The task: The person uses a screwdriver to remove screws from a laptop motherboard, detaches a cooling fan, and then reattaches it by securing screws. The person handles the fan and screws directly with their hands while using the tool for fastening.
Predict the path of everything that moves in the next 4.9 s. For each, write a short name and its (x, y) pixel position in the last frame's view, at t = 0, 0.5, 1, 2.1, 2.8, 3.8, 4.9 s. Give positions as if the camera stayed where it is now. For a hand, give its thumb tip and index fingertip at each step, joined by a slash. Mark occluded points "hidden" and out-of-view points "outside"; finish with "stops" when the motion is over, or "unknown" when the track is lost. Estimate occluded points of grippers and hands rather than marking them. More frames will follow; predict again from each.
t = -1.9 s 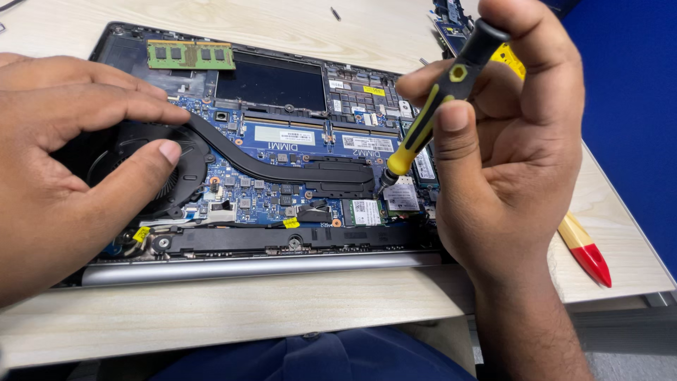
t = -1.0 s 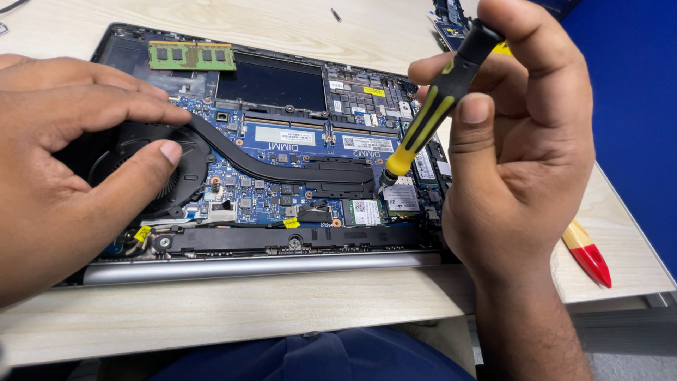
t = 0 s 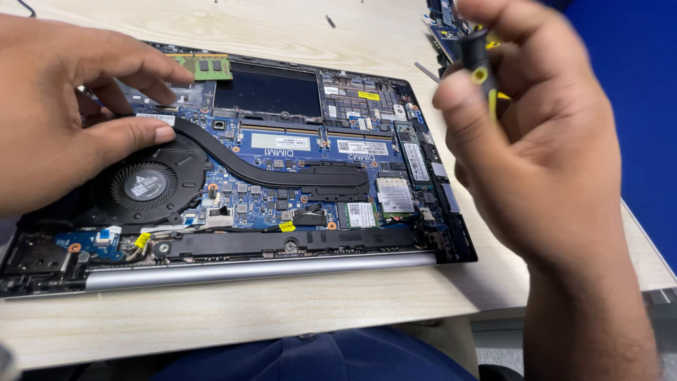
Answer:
yellow and black screwdriver: (483, 85) (427, 149) (434, 141) (352, 131) (382, 93) (443, 149) (432, 108)
left hand: (159, 130)/(179, 80) (164, 130)/(198, 86) (161, 122)/(198, 55) (81, 77)/(101, 73) (60, 219)/(56, 54) (51, 217)/(63, 105) (44, 210)/(59, 126)
right hand: (447, 89)/(470, 12) (384, 165)/(386, 114) (387, 140)/(388, 104) (296, 133)/(302, 108) (321, 74)/(334, 78) (391, 181)/(388, 140) (423, 96)/(406, 65)

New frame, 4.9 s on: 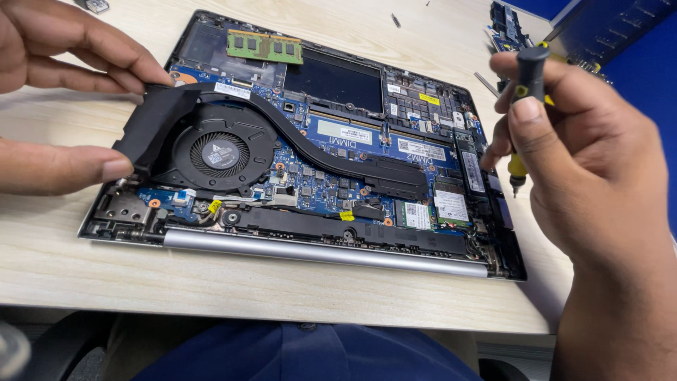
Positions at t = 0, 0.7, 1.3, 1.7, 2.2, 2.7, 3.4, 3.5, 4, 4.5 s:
yellow and black screwdriver: (524, 119) (510, 92) (501, 99) (502, 93) (498, 97) (496, 89) (499, 88) (501, 88) (581, 88) (491, 163)
black heatsink with curved heat pipe: (299, 142) (302, 144) (303, 147) (302, 146) (301, 148) (301, 147) (288, 141) (285, 136) (286, 139) (291, 136)
left hand: (124, 165)/(149, 88) (130, 171)/(159, 93) (137, 167)/(143, 8) (138, 168)/(138, 1) (144, 165)/outside (141, 164)/outside (147, 155)/(139, 9) (145, 155)/(139, 21) (140, 162)/(134, 35) (133, 152)/(135, 50)
right hand: (519, 105)/(502, 72) (526, 88)/(585, 25) (517, 102)/(575, 43) (523, 94)/(583, 30) (514, 89)/(570, 34) (511, 84)/(571, 15) (499, 89)/(568, 10) (485, 93)/(570, 11) (609, 74)/outside (426, 205)/(435, 145)

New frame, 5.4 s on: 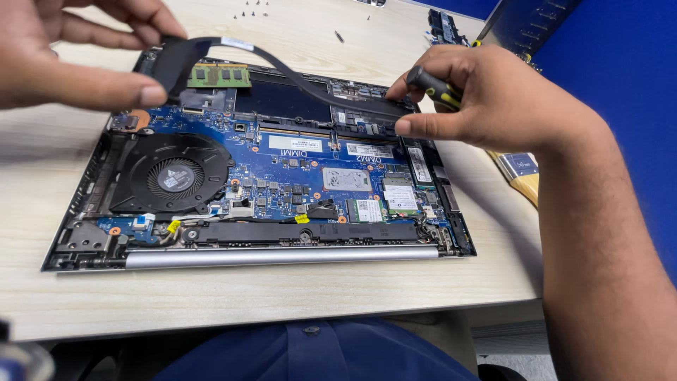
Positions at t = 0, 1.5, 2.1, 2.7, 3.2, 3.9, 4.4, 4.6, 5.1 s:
yellow and black screwdriver: (442, 93) (539, 71) (597, 156) (341, 68) (132, 106) (95, 125) (152, 88) (138, 83) (140, 86)
small silver metal bracket: (551, 170) (551, 170) (409, 145) (241, 114) hidden hidden outside outside outside
left hand: (156, 99)/(161, 34) (196, 90)/(201, 23) (136, 44)/(135, 50) (2, 36)/(36, 47) (75, 129)/(65, 137) (73, 141)/(75, 137) (77, 141)/(63, 126) (74, 142)/(64, 121) (85, 156)/(65, 126)
right hand: (400, 135)/(397, 97) (499, 91)/(504, 77) (551, 175)/(571, 173) (284, 102)/(285, 87) (103, 131)/outside (80, 150)/outside (100, 155)/(105, 106) (84, 151)/(102, 105) (93, 138)/(112, 107)

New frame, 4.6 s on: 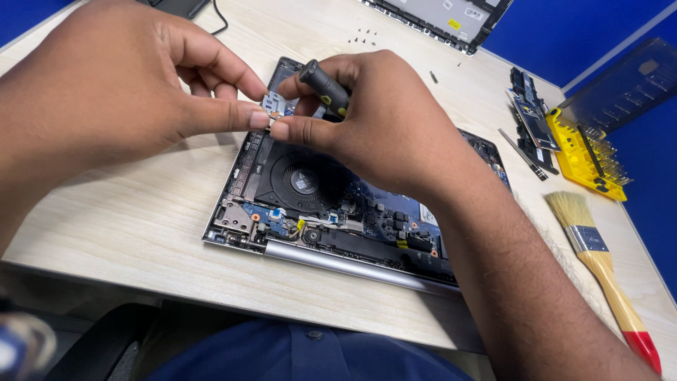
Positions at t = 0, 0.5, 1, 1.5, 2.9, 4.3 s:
yellow and black screwdriver: (332, 95) (321, 95) (309, 92) (322, 86) (306, 114) (309, 133)
small silver metal bracket: (274, 104) (270, 111) (270, 114) (268, 111) (255, 119) hidden
left hand: (255, 126)/(245, 106) (254, 139)/(239, 108) (254, 138)/(247, 114) (251, 129)/(233, 118) (239, 153)/(230, 150) (234, 133)/(233, 120)
right hand: (275, 138)/(290, 103) (273, 128)/(286, 104) (286, 133)/(299, 113) (272, 112)/(278, 94) (277, 124)/(268, 106) (310, 150)/(285, 124)

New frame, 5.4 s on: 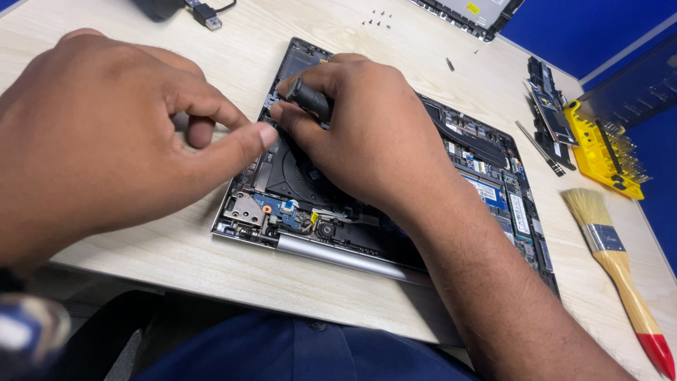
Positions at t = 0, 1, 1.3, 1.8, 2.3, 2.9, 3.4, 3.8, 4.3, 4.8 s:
yellow and black screwdriver: (314, 102) (322, 92) (329, 88) (556, 84) (340, 83) (342, 90) (337, 90) (354, 83) (381, 17) (219, 67)
small silver metal bracket: (274, 98) (277, 105) (279, 107) (283, 110) stops
left hand: (243, 145)/(224, 132) (244, 151)/(226, 161) (265, 135)/(247, 100) (280, 155)/(248, 116) (281, 140)/(267, 124) (284, 146)/(272, 122) (286, 149)/(272, 121) (282, 163)/(261, 164) (279, 169)/(251, 172) (239, 190)/(185, 210)
right hand: (281, 116)/(299, 101) (284, 116)/(298, 103) (285, 114)/(303, 99) (483, 70)/(483, 64) (319, 111)/(313, 93) (325, 112)/(301, 91) (318, 109)/(306, 94) (305, 89)/(320, 60) (375, 46)/(357, 28) (238, 43)/(269, 31)

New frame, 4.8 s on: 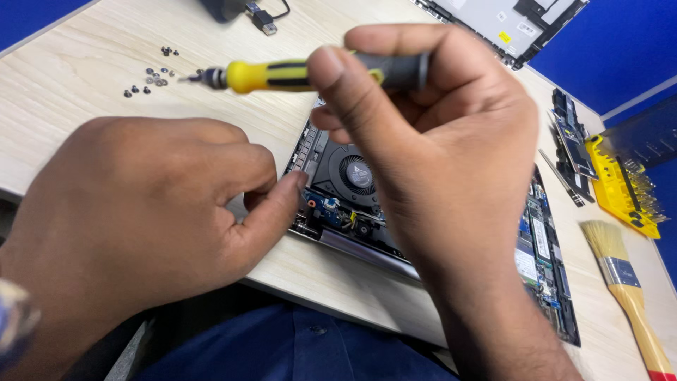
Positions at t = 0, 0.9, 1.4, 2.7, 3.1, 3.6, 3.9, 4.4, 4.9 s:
yellow and black screwdriver: (307, 75) (224, 110) (244, 95) (464, 155) (476, 143) (479, 134) (477, 130) (477, 129) (446, 127)
tiny black screw: hidden (134, 107) (141, 85) hidden hidden hidden (363, 77) (361, 75) hidden
left hand: (289, 191)/(235, 204) (288, 212)/(238, 226) (270, 192)/(214, 221) (331, 126)/(322, 125) (349, 75)/(359, 97) (341, 69)/(358, 90) (331, 58)/(349, 83) (326, 52)/(349, 77) (329, 64)/(346, 88)
right hand: (334, 56)/(356, 48) (238, 113)/(253, 90) (272, 100)/(281, 72) (528, 161)/(510, 138) (565, 159)/(530, 141) (576, 159)/(538, 139) (575, 156)/(538, 138) (568, 164)/(543, 137) (484, 180)/(501, 156)

